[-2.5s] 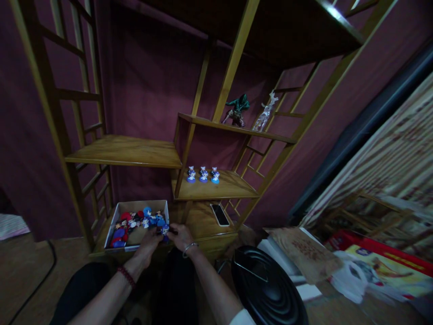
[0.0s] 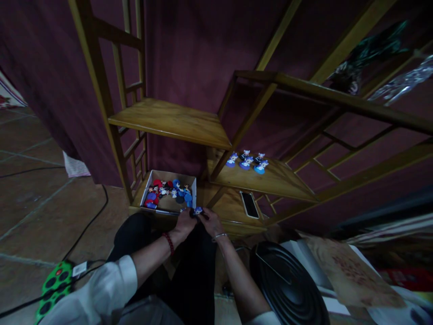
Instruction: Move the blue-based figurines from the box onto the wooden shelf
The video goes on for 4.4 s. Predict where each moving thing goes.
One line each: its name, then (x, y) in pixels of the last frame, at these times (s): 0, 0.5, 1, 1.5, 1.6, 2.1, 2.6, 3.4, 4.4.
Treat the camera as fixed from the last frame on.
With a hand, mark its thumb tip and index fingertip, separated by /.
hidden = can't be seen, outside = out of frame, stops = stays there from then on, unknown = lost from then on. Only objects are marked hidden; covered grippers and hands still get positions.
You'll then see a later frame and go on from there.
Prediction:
white figurine with dark blue base: (198, 212) (207, 211) (216, 213) (233, 211) (238, 210) (256, 201) (262, 185) (261, 179) (262, 177)
left hand: (197, 219)/(198, 214) (205, 219)/(206, 212) (214, 220)/(215, 212) (231, 217)/(231, 210) (235, 216)/(235, 210) (253, 208)/(255, 202) (264, 193)/(266, 184) (264, 186)/(264, 179) (265, 183)/(265, 177)
right hand: (198, 215)/(196, 212) (208, 215)/(207, 211) (222, 216)/(218, 215) (240, 214)/(235, 213) (243, 214)/(239, 212) (265, 205)/(259, 199) (272, 189)/(266, 186) (270, 182)/(265, 182) (265, 177)/(266, 165)

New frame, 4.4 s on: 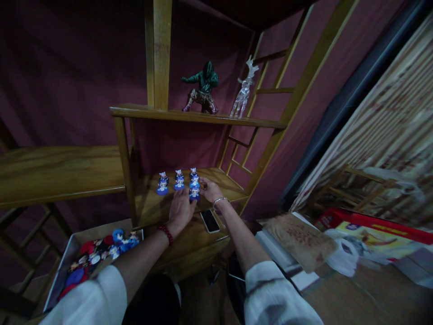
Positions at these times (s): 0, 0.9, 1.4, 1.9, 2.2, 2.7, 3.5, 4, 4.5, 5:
white figurine with dark blue base: (194, 192) (197, 190) (198, 184) (198, 180) stops
white figurine with light blue base: (195, 181) (207, 185) (211, 185) (211, 185) (210, 185) (209, 186) (203, 205) (179, 233) (138, 257) (123, 259)
left hand: (194, 200)/(193, 194) (196, 197)/(195, 192) (197, 190)/(198, 184) (198, 186)/(197, 182) (198, 186)/(197, 182) (197, 191)/(197, 181) (194, 216)/(201, 207) (166, 246)/(175, 236) (123, 264)/(132, 259) (105, 271)/(115, 257)
right hand: (198, 191)/(196, 179) (205, 191)/(206, 184) (210, 192)/(211, 185) (209, 192)/(211, 185) (208, 192)/(211, 185) (208, 193)/(210, 185) (201, 215)/(201, 204) (176, 247)/(178, 236) (130, 273)/(135, 266) (117, 271)/(121, 257)

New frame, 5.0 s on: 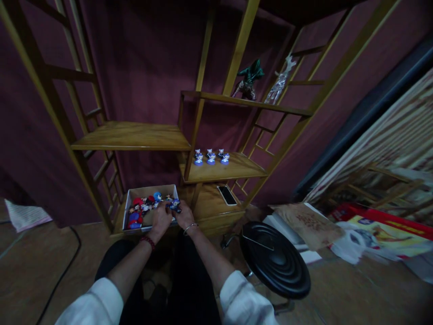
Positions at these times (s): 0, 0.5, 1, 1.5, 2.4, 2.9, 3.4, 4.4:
white figurine with light blue base: (175, 206) (169, 209) (165, 210) (159, 209) (165, 211) (166, 208) (169, 204) (162, 213)
left hand: (167, 209)/(170, 203) (162, 215)/(167, 208) (157, 215)/(162, 206) (153, 215)/(157, 206) (157, 207)/(157, 202) (155, 210)/(153, 210) (155, 212)/(154, 212) (153, 211)/(154, 209)
right hand: (173, 211)/(174, 204) (167, 214)/(169, 203) (164, 211)/(165, 206) (158, 212)/(157, 208) (165, 212)/(162, 209) (165, 209)/(163, 206) (166, 205)/(165, 203) (159, 213)/(159, 212)

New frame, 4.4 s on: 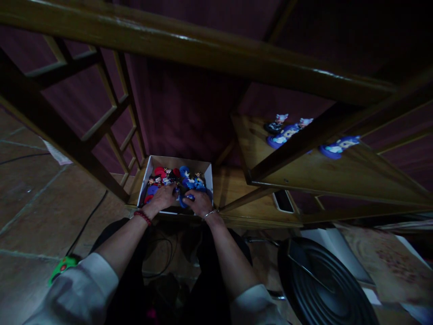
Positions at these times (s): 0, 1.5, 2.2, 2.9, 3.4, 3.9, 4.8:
white figurine with light blue base: (187, 200) (199, 196) (197, 195) (196, 194) (194, 194) (194, 196) (195, 197)
small figurine with dark blue base: hidden (185, 183) (186, 186) (184, 192) (185, 192) (187, 196) (189, 195)
left hand: (177, 194)/(178, 189) (188, 184)/(187, 180) (184, 189)/(189, 183) (178, 192)/(183, 189) (186, 199)/(193, 187) (188, 204)/(196, 194) (186, 201)/(196, 190)
right hand: (184, 199)/(184, 196) (195, 194)/(194, 193) (195, 193)/(193, 191) (193, 193)/(192, 190) (193, 192)/(192, 190) (193, 198)/(191, 193) (193, 199)/(192, 193)

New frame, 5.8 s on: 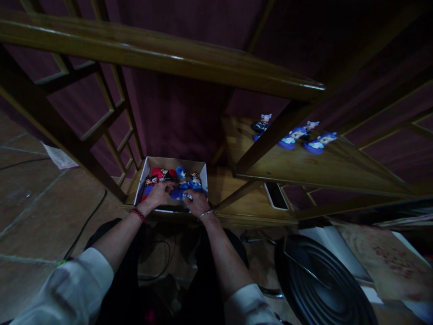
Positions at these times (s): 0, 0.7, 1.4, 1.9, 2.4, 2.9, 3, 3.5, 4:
left hand: (171, 188)/(176, 186) (173, 199)/(177, 194) (176, 192)/(180, 191) (180, 192)/(183, 192) (184, 193)/(187, 191) (183, 194)/(186, 193) (183, 195)/(185, 193) (181, 195)/(181, 194) (175, 195)/(175, 195)

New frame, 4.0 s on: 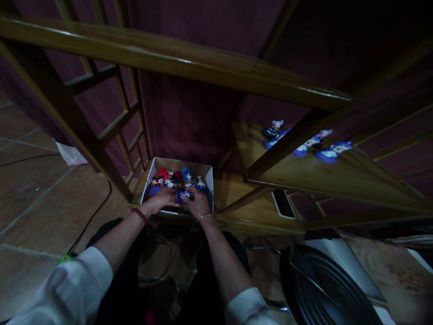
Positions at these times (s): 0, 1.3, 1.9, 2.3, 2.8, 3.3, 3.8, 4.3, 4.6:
left hand: (182, 197)/(181, 197) (175, 203)/(178, 200) (171, 201)/(173, 202) stops
right hand: (184, 196)/(184, 190) (181, 202)/(179, 196) (181, 200)/(178, 193) (179, 200)/(177, 192) stops

